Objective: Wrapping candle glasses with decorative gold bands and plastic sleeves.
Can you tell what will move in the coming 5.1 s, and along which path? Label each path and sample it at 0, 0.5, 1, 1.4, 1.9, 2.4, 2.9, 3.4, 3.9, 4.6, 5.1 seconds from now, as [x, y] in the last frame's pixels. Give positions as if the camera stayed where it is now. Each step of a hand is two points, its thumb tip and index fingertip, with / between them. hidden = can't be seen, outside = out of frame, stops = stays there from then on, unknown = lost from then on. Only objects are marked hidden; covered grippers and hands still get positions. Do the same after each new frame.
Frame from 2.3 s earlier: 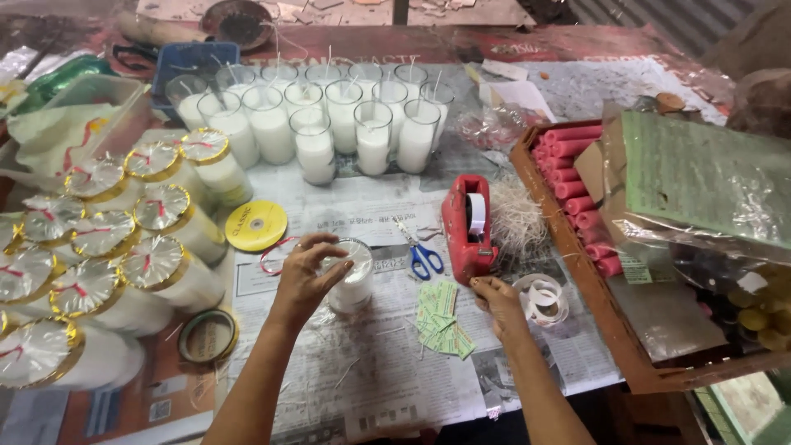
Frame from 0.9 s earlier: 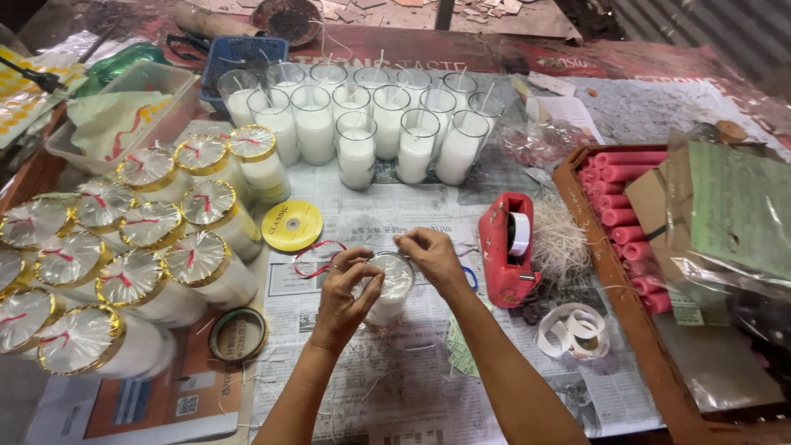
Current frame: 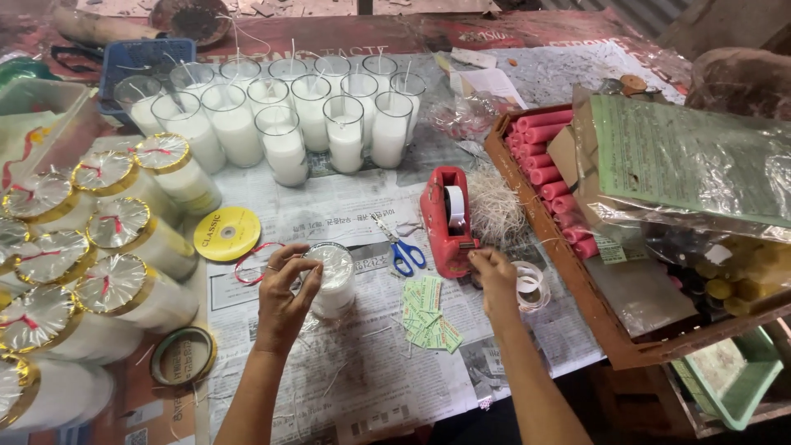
plastic-wrapped candle glass with gold band: [331, 281] [328, 282] [321, 286] [324, 279] [328, 288] [350, 293] [342, 286] [337, 298] [335, 270] stops
left hand: [321, 268]/[320, 266] [319, 269]/[320, 268] [304, 286]/[294, 255] [318, 289]/[297, 255] [330, 328]/[357, 324] [383, 298]/[328, 253] [353, 293]/[318, 242] [339, 243]/[333, 246] [296, 283]/[261, 253] [306, 346]/[290, 323] [322, 357]/[317, 340]
right hand: [468, 252]/[470, 256] [455, 270]/[455, 272] [326, 270]/[324, 264] [318, 276]/[320, 220] [322, 245]/[315, 254] [367, 281]/[370, 234] [394, 227]/[384, 179] [327, 264]/[331, 249] [425, 192]/[415, 177] [498, 199]/[500, 208] [526, 152]/[515, 152]

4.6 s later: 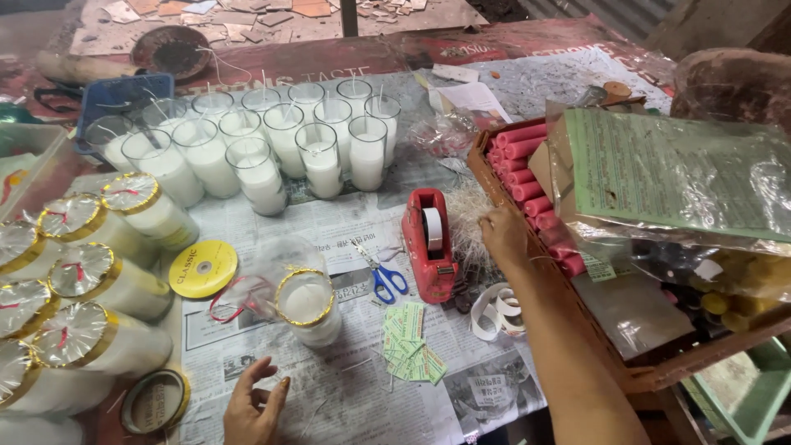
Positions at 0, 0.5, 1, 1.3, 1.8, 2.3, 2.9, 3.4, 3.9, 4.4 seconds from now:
plastic-wrapped candle glass with gold band: [310, 309] [310, 309] [310, 309] [310, 309] [310, 309] [308, 321] [315, 332] [308, 333] [315, 323] [317, 321]
short white string: hidden [489, 163] [304, 330] [305, 341] [265, 353] hidden hidden hidden [325, 275] [324, 261]
left hand: [285, 383]/[269, 359] [302, 394]/[297, 375] [303, 333]/[310, 312] [307, 333]/[310, 330] [291, 346]/[288, 336] [324, 289]/[317, 271] [336, 296]/[338, 277] [341, 300]/[336, 261] [327, 289]/[326, 290] [332, 286]/[327, 295]
right hand: [482, 217]/[484, 226] [497, 175]/[486, 175] [325, 339]/[311, 342] [335, 343]/[322, 332] [370, 320]/[366, 332] [316, 312]/[306, 284] [317, 290]/[325, 299] [294, 297]/[289, 287] [328, 281]/[323, 282] [319, 244]/[330, 261]

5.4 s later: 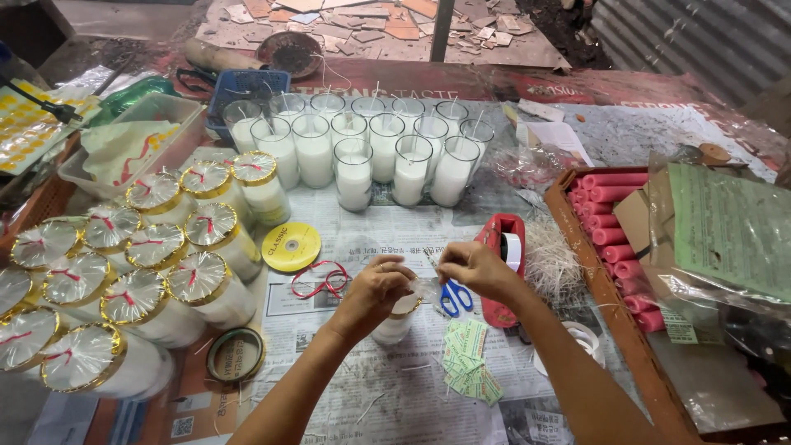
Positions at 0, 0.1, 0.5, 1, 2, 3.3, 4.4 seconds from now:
plastic-wrapped candle glass with gold band: [395, 315] [399, 311] [401, 314] [402, 309] [494, 316] [424, 327] [403, 320]
short white string: [425, 277] [431, 272] [400, 266] [418, 282] hidden [419, 286] hidden
left hand: [415, 289]/[412, 293] [412, 287]/[407, 288] [406, 283]/[402, 287] [407, 278]/[405, 284] [452, 258]/[457, 263] [420, 301]/[414, 310] [392, 295]/[402, 295]
right hand: [440, 270]/[440, 274] [448, 252]/[449, 256] [402, 265]/[399, 261] [434, 288]/[433, 292] [420, 300]/[412, 284] [429, 287]/[421, 289] [433, 310]/[424, 325]

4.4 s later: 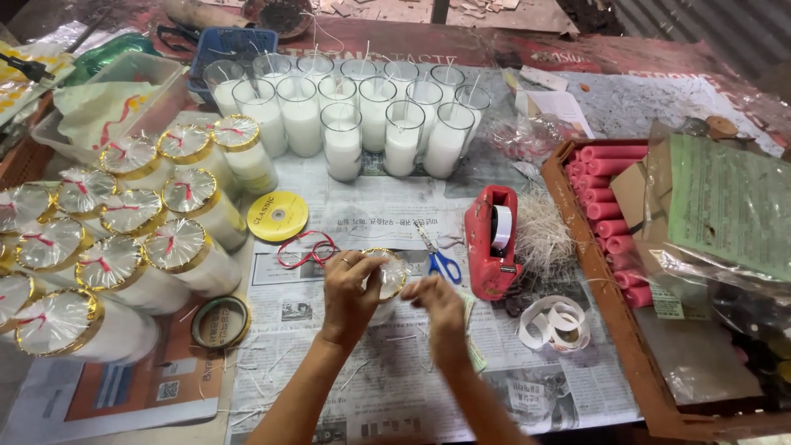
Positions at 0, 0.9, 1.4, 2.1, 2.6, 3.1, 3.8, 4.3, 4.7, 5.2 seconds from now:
plastic-wrapped candle glass with gold band: [383, 287] [366, 288] [374, 286] [359, 282] stops
short white string: hidden [369, 290] [359, 302] [347, 271] [340, 259] [336, 248] [345, 254] [366, 266] [343, 255] [363, 259]
left hand: [376, 263]/[387, 262] [369, 253]/[366, 257] [389, 250]/[369, 251] [354, 266]/[346, 272] [348, 268]/[352, 266] [349, 258]/[350, 258] [346, 260]/[349, 259] [357, 302]/[356, 313] [336, 267]/[340, 281] [349, 278]/[352, 295]
right hand: [418, 278]/[408, 293] [387, 299]/[373, 306] [358, 313]/[352, 322] [356, 303]/[351, 311] [342, 244]/[344, 251] [351, 247]/[353, 255] [356, 245]/[363, 249] [390, 226]/[401, 235] [374, 219]/[380, 226] [386, 208]/[388, 218]

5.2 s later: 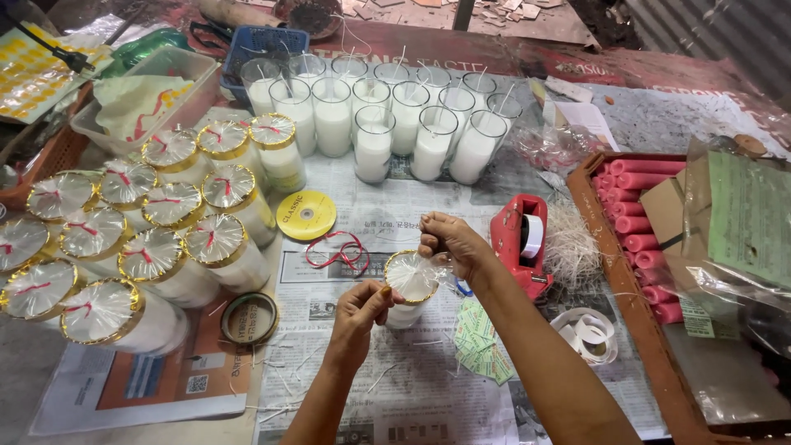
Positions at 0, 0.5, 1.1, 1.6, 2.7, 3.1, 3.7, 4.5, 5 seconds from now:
blue-handled scissors: [462, 283] [460, 262] [470, 256] [479, 299] [436, 307] [430, 300] [473, 255] [443, 256] [448, 257]
left hand: [387, 286]/[389, 304] [408, 309]/[366, 254] [378, 307]/[364, 243] [394, 245]/[399, 239] [388, 264]/[380, 276] [375, 269]/[379, 282] [301, 357]/[313, 321] [299, 251]/[297, 247] [352, 266]/[350, 266]
right hand: [421, 216]/[422, 226] [463, 279]/[467, 269] [468, 263]/[470, 255] [481, 299]/[464, 294] [448, 316]/[417, 317] [442, 304]/[413, 307] [463, 259]/[474, 245] [453, 275]/[455, 266] [431, 315]/[424, 311]

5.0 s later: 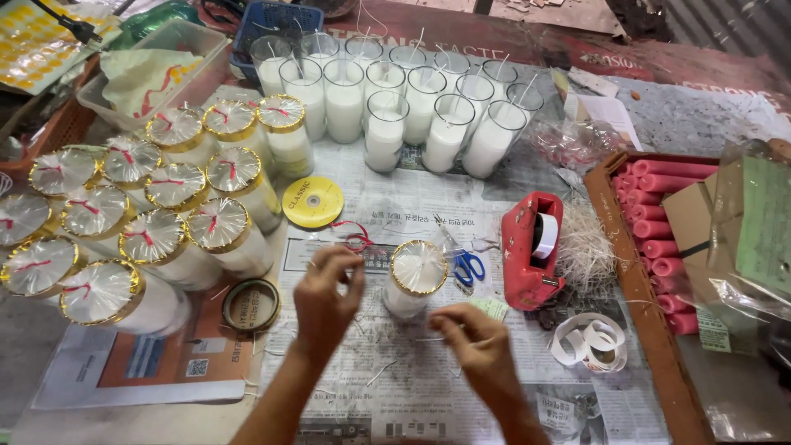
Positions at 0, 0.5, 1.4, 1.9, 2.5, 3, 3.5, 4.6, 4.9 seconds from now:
thin red ribbon piece: [350, 256] [380, 289] [421, 265] [414, 240] [412, 241] [417, 238] [415, 248] [417, 235] [418, 231]
left hand: [358, 263]/[357, 262] [394, 319]/[397, 301] [411, 267]/[424, 255] [421, 264]/[431, 265] [412, 226]/[417, 219] [411, 253]/[406, 257] [411, 270]/[408, 257] [415, 257]/[415, 261] [416, 261]/[414, 269]
right hand: [439, 317]/[431, 313] [409, 305]/[404, 308] [450, 262]/[448, 263] [421, 236]/[419, 240] [419, 252]/[415, 253] [417, 250]/[415, 247] [424, 256]/[415, 255] [415, 241]/[417, 235] [416, 232]/[416, 229]

